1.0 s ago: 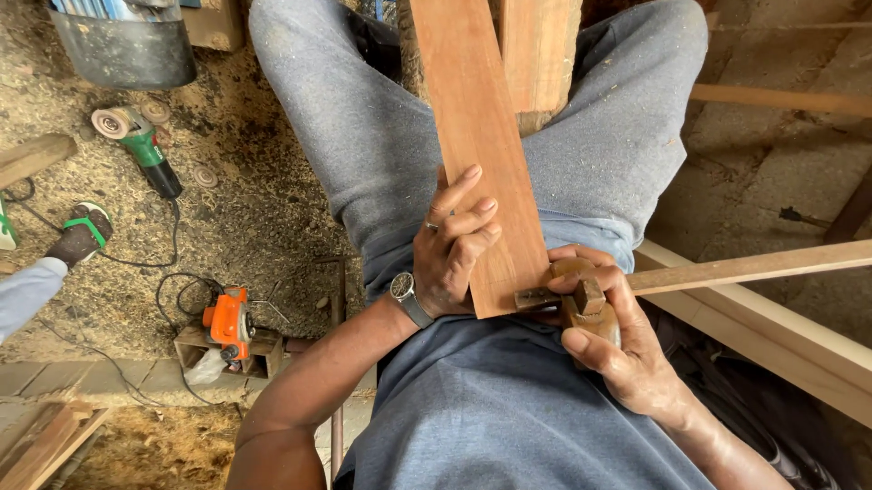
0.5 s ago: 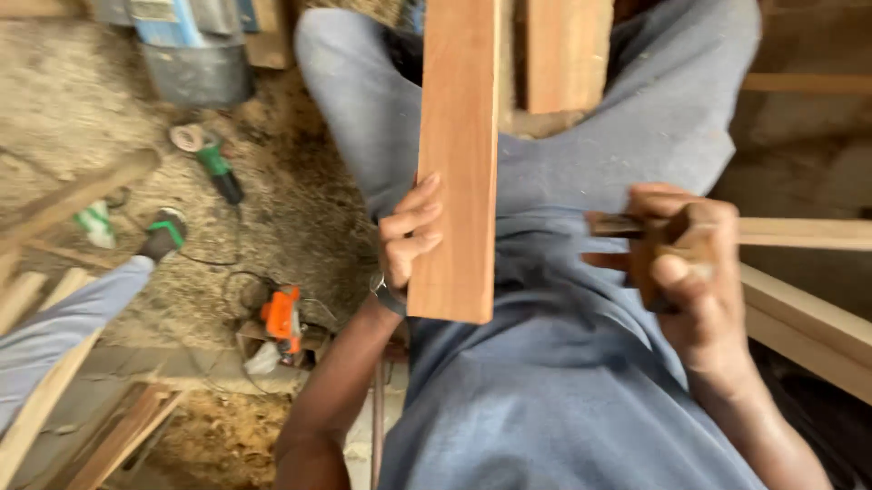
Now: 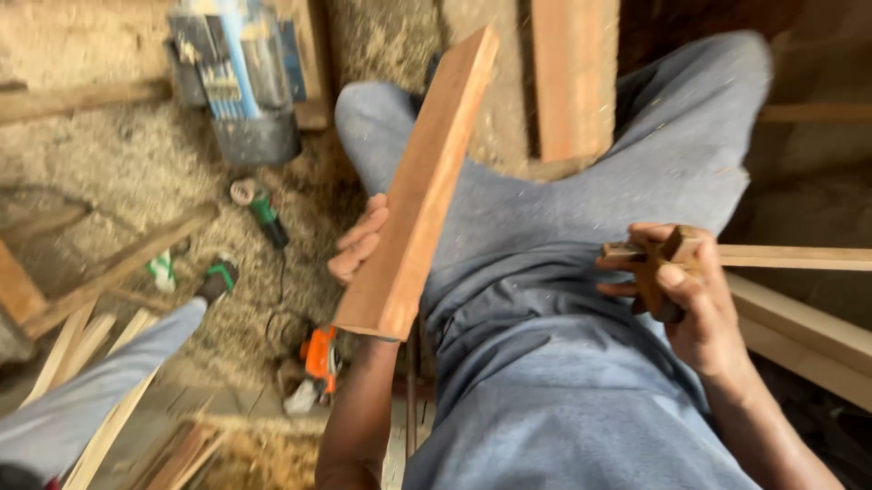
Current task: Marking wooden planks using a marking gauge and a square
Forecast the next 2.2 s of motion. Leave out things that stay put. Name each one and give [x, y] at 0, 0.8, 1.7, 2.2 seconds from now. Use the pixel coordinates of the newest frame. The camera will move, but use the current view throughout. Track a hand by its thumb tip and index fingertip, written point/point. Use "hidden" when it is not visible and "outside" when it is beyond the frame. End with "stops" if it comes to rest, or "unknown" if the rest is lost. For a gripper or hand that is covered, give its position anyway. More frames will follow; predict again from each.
flat reddish wooden plank: [416, 186] [566, 8] [559, 22] [559, 22]
wooden marking gauge with long stem: [670, 265] [753, 229] [784, 146] [783, 171]
left hand: [396, 242]/[374, 230] [564, 60]/[533, 60] outside outside
right hand: [666, 270]/[650, 233] [766, 228]/[745, 193] [733, 162]/[777, 132] [728, 177]/[773, 147]

